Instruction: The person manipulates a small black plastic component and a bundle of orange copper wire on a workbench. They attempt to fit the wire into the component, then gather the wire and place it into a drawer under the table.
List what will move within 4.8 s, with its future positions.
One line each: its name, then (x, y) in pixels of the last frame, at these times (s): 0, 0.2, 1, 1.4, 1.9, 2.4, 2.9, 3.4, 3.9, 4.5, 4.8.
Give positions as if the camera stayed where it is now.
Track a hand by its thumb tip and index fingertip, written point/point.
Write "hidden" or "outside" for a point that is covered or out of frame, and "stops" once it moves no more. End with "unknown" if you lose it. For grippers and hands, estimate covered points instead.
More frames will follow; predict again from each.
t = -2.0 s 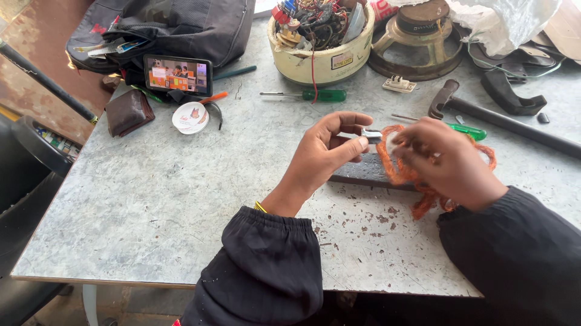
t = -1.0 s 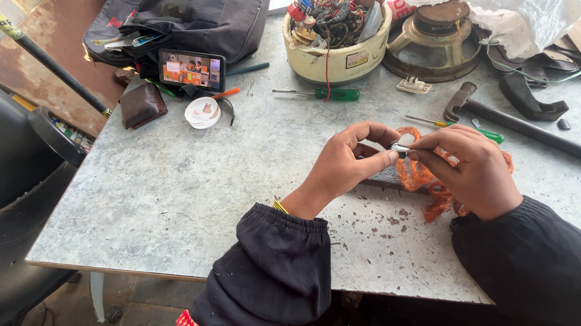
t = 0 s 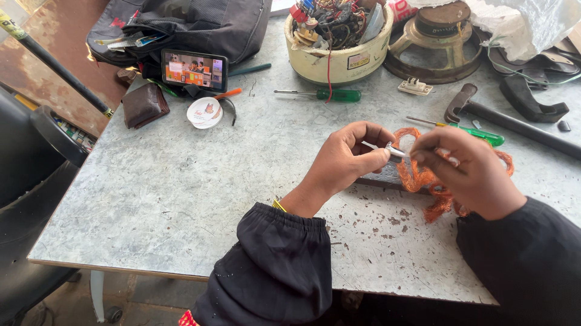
small black and silver component: (395, 153) (396, 149) (397, 150) (394, 156) (395, 157) (402, 157) (403, 157) (404, 145) (402, 146) (400, 140) (406, 152)
left hand: (387, 154)/(391, 140) (388, 154)/(390, 140) (394, 159)/(393, 134) (398, 167)/(402, 144) (400, 169)/(404, 135) (397, 162)/(403, 138) (392, 152)/(401, 139) (391, 150)/(395, 134) (400, 157)/(398, 138) (396, 151)/(400, 132) (404, 163)/(407, 142)
right hand: (417, 159)/(416, 150) (418, 151)/(415, 143) (415, 153)/(413, 132) (416, 149)/(417, 142) (409, 164)/(411, 154) (415, 161)/(416, 153) (428, 147)/(429, 137) (415, 155)/(411, 136) (415, 153)/(412, 138) (430, 138)/(418, 141) (443, 137)/(429, 142)

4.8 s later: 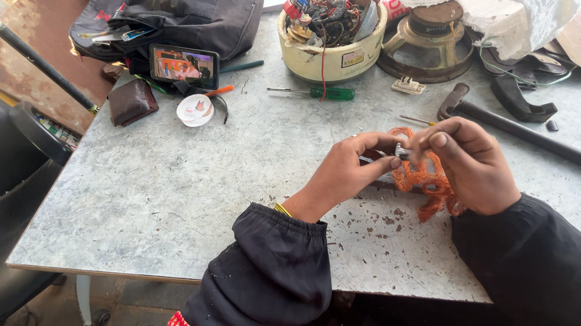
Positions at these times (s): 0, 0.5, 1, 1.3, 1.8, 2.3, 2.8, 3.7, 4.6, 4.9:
small black and silver component: (401, 152) (395, 141) (397, 147) (398, 146) (397, 140) (397, 142) (403, 154) (402, 157) (394, 138) (396, 140)
left hand: (400, 163)/(402, 142) (387, 149)/(396, 130) (386, 147)/(397, 139) (385, 147)/(397, 138) (388, 146)/(398, 131) (393, 155)/(396, 132) (402, 168)/(406, 147) (399, 171)/(410, 151) (389, 151)/(390, 128) (387, 150)/(389, 129)
right hand: (438, 138)/(424, 142) (415, 150)/(409, 131) (405, 162)/(405, 147) (408, 156)/(408, 144) (407, 165)/(400, 146) (424, 149)/(420, 141) (418, 153)/(412, 143) (420, 155)/(418, 146) (426, 145)/(420, 140) (414, 153)/(413, 136)

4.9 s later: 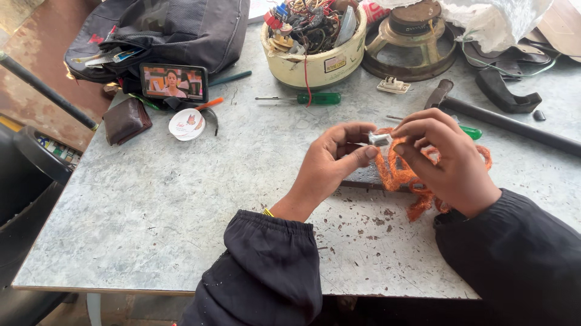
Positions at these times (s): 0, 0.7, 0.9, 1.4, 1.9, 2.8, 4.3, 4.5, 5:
small black and silver component: (380, 139) (387, 153) (386, 149) (386, 147) (385, 154) (373, 146) (390, 159) (386, 158) (382, 154)
left hand: (373, 150)/(374, 129) (382, 161)/(391, 140) (378, 154)/(388, 136) (378, 155)/(385, 135) (375, 161)/(385, 138) (365, 152)/(375, 132) (388, 172)/(387, 142) (394, 176)/(393, 144) (384, 167)/(386, 143)
right hand: (399, 151)/(397, 134) (394, 167)/(394, 152) (396, 166)/(396, 153) (396, 159)/(397, 143) (400, 159)/(394, 152) (413, 133)/(412, 122) (395, 150)/(394, 144) (397, 152)/(397, 146) (405, 147)/(406, 145)

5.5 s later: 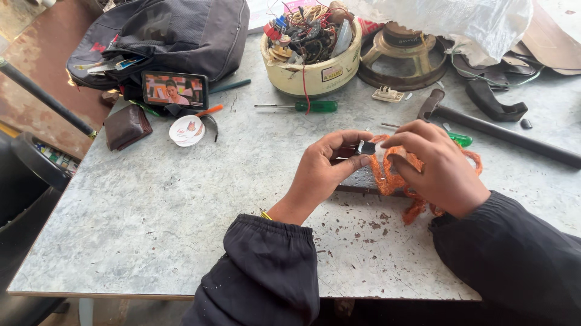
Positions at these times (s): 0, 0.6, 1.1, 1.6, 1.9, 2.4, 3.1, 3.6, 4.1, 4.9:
small black and silver component: (367, 148) (374, 159) (376, 161) (382, 168) (378, 156) (375, 161) (375, 157) (373, 158) (372, 155) (330, 131)
orange copper wire bundle: (402, 177) (402, 177) (402, 177) (402, 177) (402, 177) (402, 177) (402, 177) (402, 177) (402, 177) (422, 173)
left hand: (368, 160)/(372, 138) (378, 174)/(377, 154) (370, 169)/(377, 143) (376, 177)/(383, 147) (373, 165)/(379, 144) (372, 168)/(378, 155) (370, 164)/(376, 146) (373, 172)/(374, 150) (374, 168)/(372, 148) (332, 147)/(328, 121)
right hand: (393, 160)/(386, 145) (385, 172)/(384, 165) (394, 153)/(392, 146) (390, 160)/(383, 160) (397, 154)/(390, 151) (386, 174)/(382, 161) (390, 166)/(383, 151) (387, 172)/(385, 166) (397, 154)/(391, 151) (417, 149)/(402, 145)

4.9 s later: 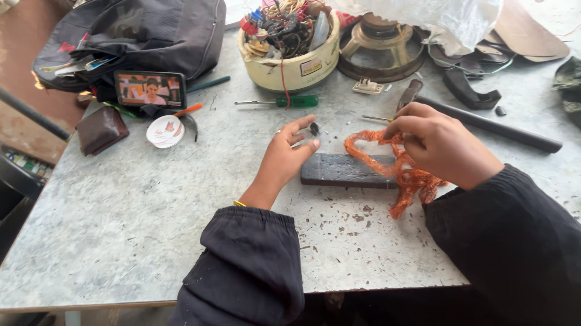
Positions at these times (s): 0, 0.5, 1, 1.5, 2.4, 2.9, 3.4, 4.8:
small black and silver component: (314, 129) (321, 130) (328, 132) stops
orange copper wire bundle: (406, 168) (413, 151) (378, 162) (374, 152) (352, 147) (369, 145) (376, 142) (361, 173)
dark gray rectangular block: (350, 170) (350, 170) (350, 170) (350, 170) (350, 170) (350, 170) (350, 170) (356, 145)
left hand: (317, 144)/(312, 119) (352, 156)/(339, 116) (362, 166)/(367, 123) (361, 152)/(362, 122) (369, 161)/(346, 126) (350, 154)/(329, 123) (355, 154)/(329, 132) (359, 191)/(370, 160)
right hand: (401, 143)/(386, 140) (419, 141)/(405, 132) (401, 185)/(388, 119) (420, 132)/(408, 121) (373, 180)/(360, 129) (390, 153)/(391, 131) (406, 137)/(404, 104) (392, 146)/(379, 129)

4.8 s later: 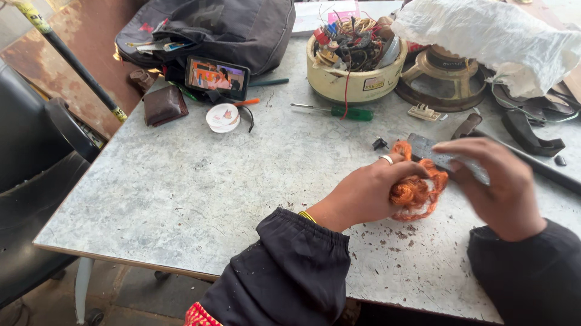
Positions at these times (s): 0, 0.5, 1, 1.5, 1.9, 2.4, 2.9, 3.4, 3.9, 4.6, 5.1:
orange copper wire bundle: (416, 185) (412, 181) (420, 180) (419, 174) (425, 174) (420, 175) (426, 179) (412, 165) (427, 174) (439, 172) (407, 166)
dark gray rectangular block: (436, 153) (463, 142) stops
left hand: (404, 203)/(422, 176) (409, 194)/(430, 160) (423, 198)/(443, 179) (424, 201)/(439, 185) (428, 208)/(444, 187) (427, 208)/(446, 183) (420, 194)/(441, 176) (406, 180)/(404, 144) (419, 210)/(430, 133) (432, 185)/(436, 175) (393, 154)/(385, 134)
right hand: (450, 166)/(442, 147) (440, 168)/(432, 159) (443, 185)/(442, 181) (445, 190)/(442, 180) (446, 192)/(446, 183) (445, 192)/(451, 177) (469, 181)/(464, 175) (506, 134)/(504, 138) (423, 181)/(429, 129) (464, 166)/(465, 157) (397, 207)/(422, 137)

